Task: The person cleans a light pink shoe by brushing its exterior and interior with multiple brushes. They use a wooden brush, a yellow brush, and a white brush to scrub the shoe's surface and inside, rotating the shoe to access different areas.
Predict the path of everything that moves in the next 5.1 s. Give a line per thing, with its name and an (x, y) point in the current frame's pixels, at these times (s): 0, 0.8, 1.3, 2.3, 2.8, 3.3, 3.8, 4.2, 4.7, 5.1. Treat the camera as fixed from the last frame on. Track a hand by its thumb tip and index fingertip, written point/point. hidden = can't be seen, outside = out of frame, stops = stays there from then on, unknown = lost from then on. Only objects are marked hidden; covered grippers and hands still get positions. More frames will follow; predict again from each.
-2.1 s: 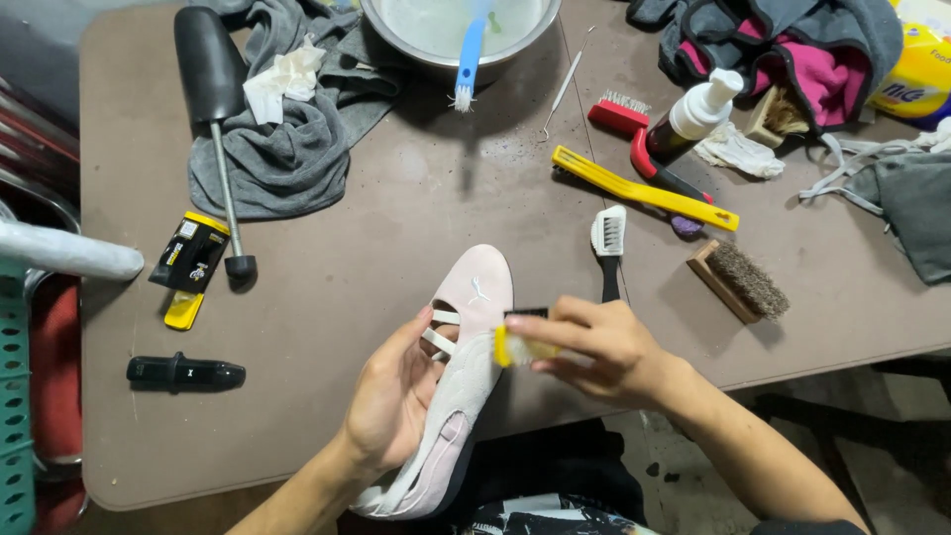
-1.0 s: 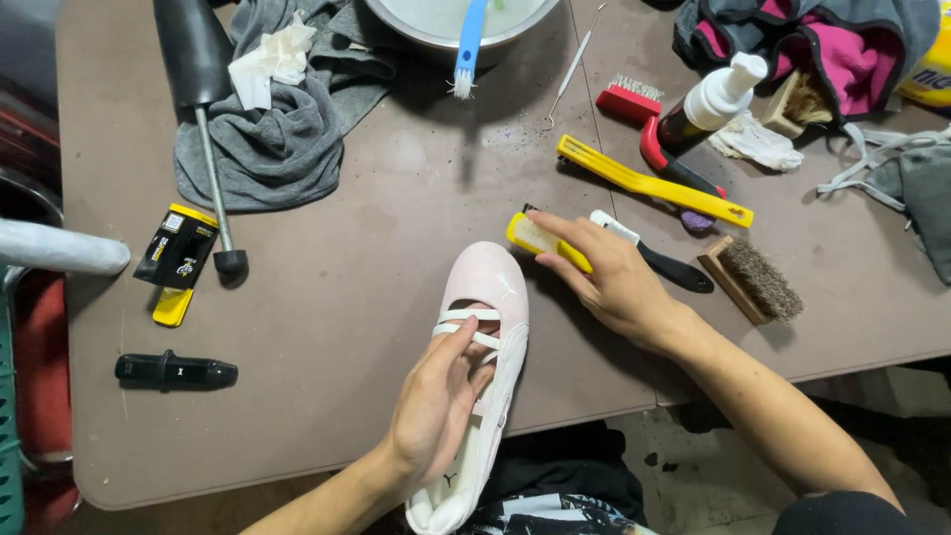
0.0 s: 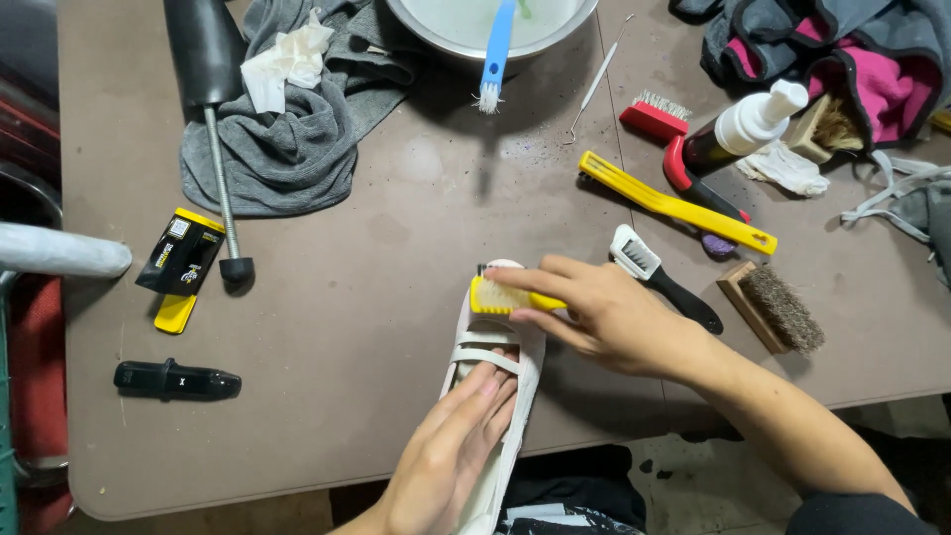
light pink shoe: (493, 394) (501, 398) (485, 398) (482, 395) (480, 417) (478, 412) (476, 407) stops
yellow multi-sided suede brush: (528, 299) (564, 272) (571, 268) (530, 320) (507, 269) (515, 262) (492, 303) (495, 245) (482, 301) (491, 252)
left hand: (495, 388)/(511, 354) (454, 355)/(460, 304) (466, 354)/(480, 314) (447, 291)/(475, 254) (440, 296)/(471, 277) (437, 294)/(470, 270) stops
right hand: (522, 306)/(494, 261) (573, 278)/(558, 241) (581, 276)/(564, 239) (539, 333)/(500, 297) (511, 296)/(476, 258) (520, 296)/(488, 255) (493, 342)/(461, 301) (488, 294)/(460, 263) (482, 341)/(447, 302) (482, 296)/(454, 261)

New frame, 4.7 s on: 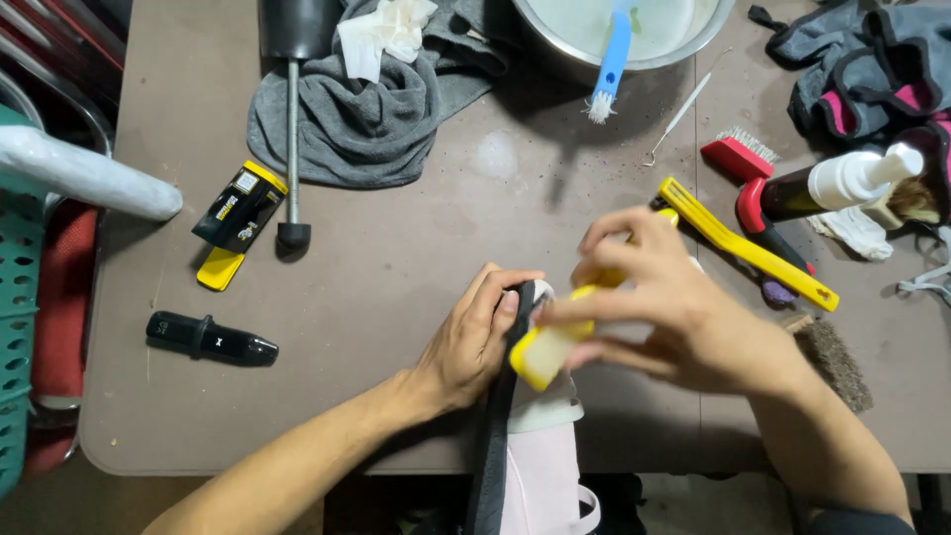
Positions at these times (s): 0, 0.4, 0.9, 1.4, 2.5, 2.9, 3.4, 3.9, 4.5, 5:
yellow multi-sided suede brush: (576, 320) (591, 270) (578, 321) (563, 344) (601, 262) (575, 308) (567, 304) (557, 340) (577, 288) (589, 252)
right hand: (569, 361)/(540, 314) (571, 314)/(549, 273) (563, 372)/(540, 309) (557, 405)/(534, 350) (584, 305)/(565, 266) (575, 275)/(523, 277) (567, 287)/(522, 254) (550, 351)/(506, 299) (567, 307)/(535, 266) (590, 269)/(549, 233)

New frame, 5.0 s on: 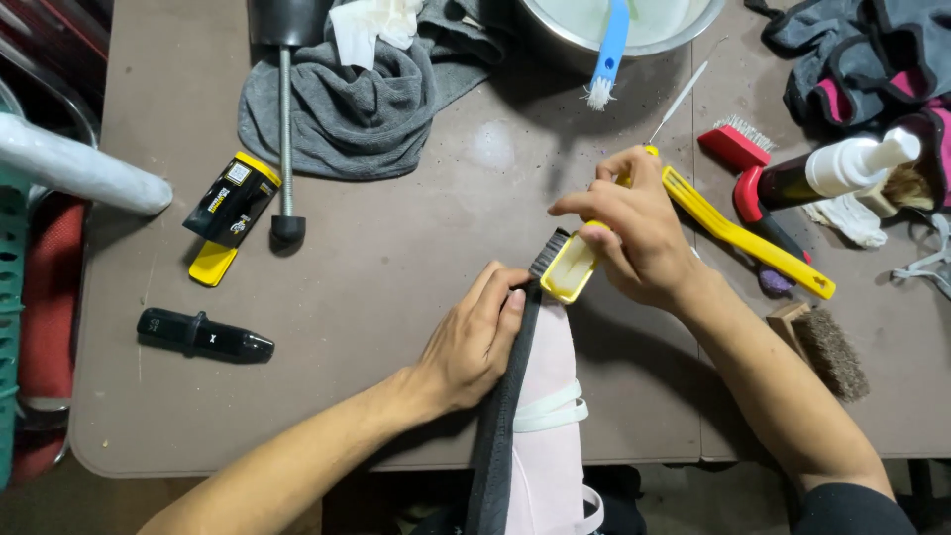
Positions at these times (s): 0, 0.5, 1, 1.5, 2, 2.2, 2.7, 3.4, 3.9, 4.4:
yellow multi-sided suede brush: (588, 241) (583, 260) (578, 301) (559, 333) (561, 324) (584, 276) (567, 324) (584, 254) (589, 241) (586, 267)
right hand: (590, 257)/(548, 222) (588, 270)/(542, 233) (585, 311)/(536, 270) (555, 352)/(513, 304) (545, 339)/(509, 298) (568, 287)/(537, 250) (550, 341)/(527, 294) (563, 263)/(540, 239) (571, 252)/(552, 227) (565, 277)/(547, 245)

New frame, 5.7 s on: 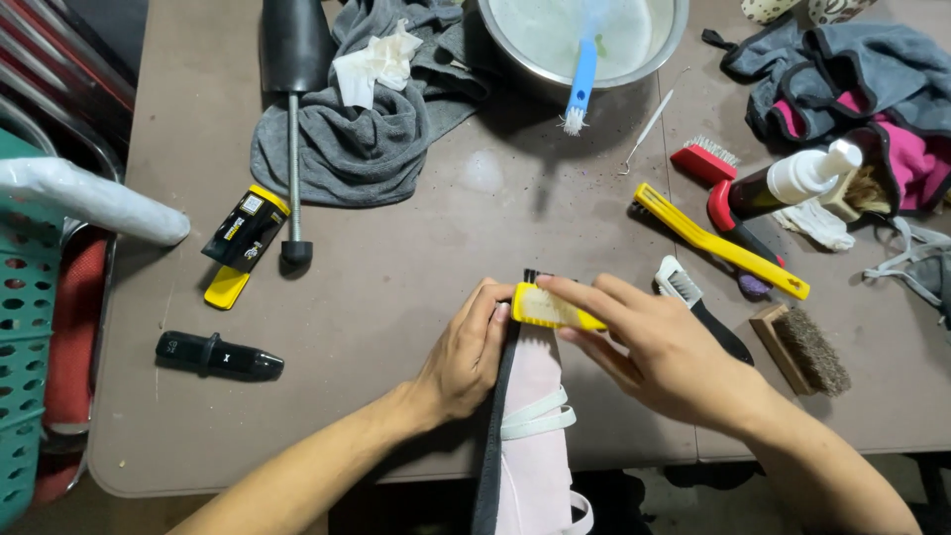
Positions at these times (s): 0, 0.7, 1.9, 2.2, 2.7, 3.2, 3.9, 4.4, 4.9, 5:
light pink shoe: (529, 424) (529, 426) (528, 421) (531, 424) (529, 422) (532, 427) (534, 441) (531, 441) (525, 442) (526, 449)
yellow multi-sided suede brush: (575, 314) (593, 335) (563, 350) (583, 315) (632, 322) (624, 335) stops
wooden bristle brush: (799, 349) (799, 349) (799, 349) (799, 349) (799, 349) (792, 341) (763, 348) (594, 291) (538, 451) (543, 371)
left hand: (500, 307)/(529, 293) (504, 309)/(533, 289) (504, 307)/(531, 289) (507, 309)/(532, 291) (503, 309)/(531, 291) (507, 312)/(533, 296) (513, 320)/(536, 308) stops
right hand: (572, 336)/(541, 285) (588, 359)/(564, 304) (565, 371)/(541, 320) (577, 335)/(558, 281) (636, 347)/(623, 295) (775, 357)/(810, 312) (765, 376)/(791, 301) (616, 302)/(576, 263) (585, 392)/(538, 373) (598, 343)/(548, 329)

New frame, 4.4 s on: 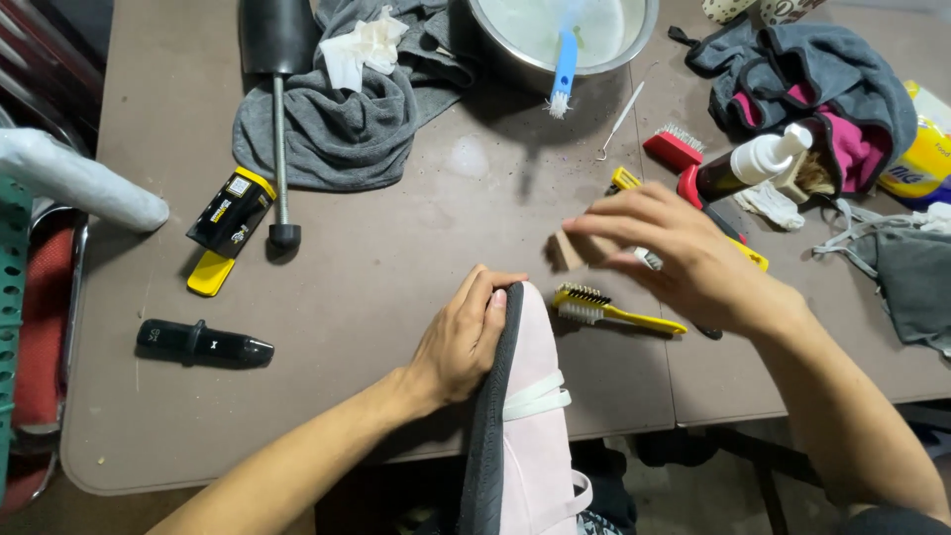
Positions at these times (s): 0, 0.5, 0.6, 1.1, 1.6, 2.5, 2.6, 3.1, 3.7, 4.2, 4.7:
yellow multi-sided suede brush: (609, 311) (609, 311) (609, 311) (609, 311) (605, 308) (590, 312) (567, 352) (595, 301) (626, 279) stops
wooden bristle brush: (594, 247) (552, 387) (547, 320) (692, 246) (711, 278) stops
white brush with black handle: (654, 263) (654, 263) (654, 263) (654, 263) (654, 263) (654, 263) (654, 263) (654, 263) (678, 271) (674, 275) (574, 315)
right hand: (603, 273)/(565, 237) (578, 357)/(535, 340) (587, 313)/(541, 300) (680, 263)/(681, 228) (616, 325)/(616, 302) (614, 317)/(593, 286) (602, 343)/(575, 316) (619, 314)/(596, 295) (672, 298)/(680, 257) (672, 292)/(653, 259) (553, 305)/(518, 276)

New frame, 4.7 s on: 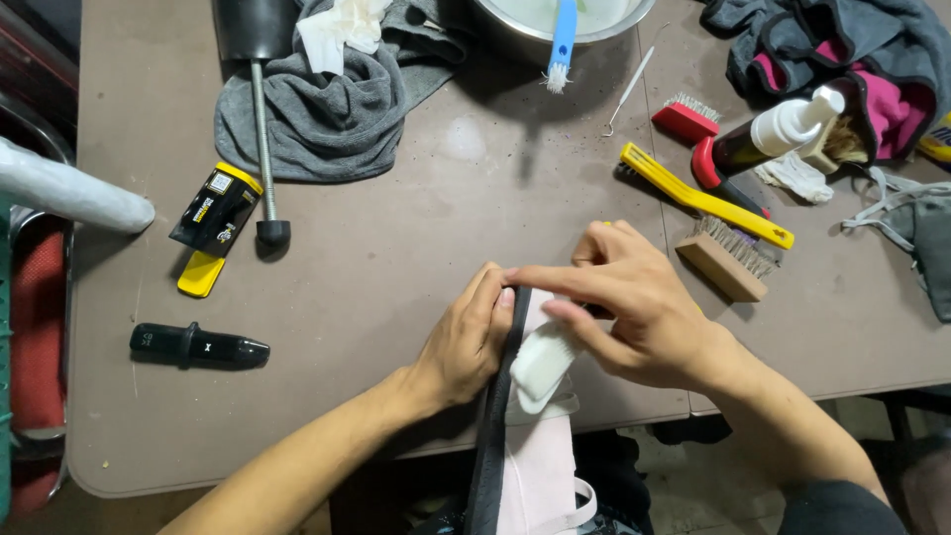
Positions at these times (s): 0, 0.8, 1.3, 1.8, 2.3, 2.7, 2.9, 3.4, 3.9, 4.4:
white brush with black handle: (562, 336) (539, 310) (545, 317) (575, 267) (596, 255) (611, 255) (595, 280) (637, 239) (625, 295) (576, 333)
left hand: (507, 294)/(531, 283) (504, 292)/(530, 276) (509, 296)/(538, 277) (510, 298)/(540, 281) (507, 298)/(539, 279) (507, 294)/(543, 270) (505, 301)/(544, 276) (490, 298)/(546, 275) (484, 306)/(538, 307) (515, 295)/(545, 315)
right hand: (554, 301)/(516, 271) (530, 258)/(504, 227) (553, 261)/(528, 228) (575, 221)/(555, 186) (603, 206)/(586, 174) (606, 195)/(591, 164) (580, 213)/(564, 186) (614, 185)/(612, 160) (584, 219)/(573, 187) (540, 279)/(527, 238)

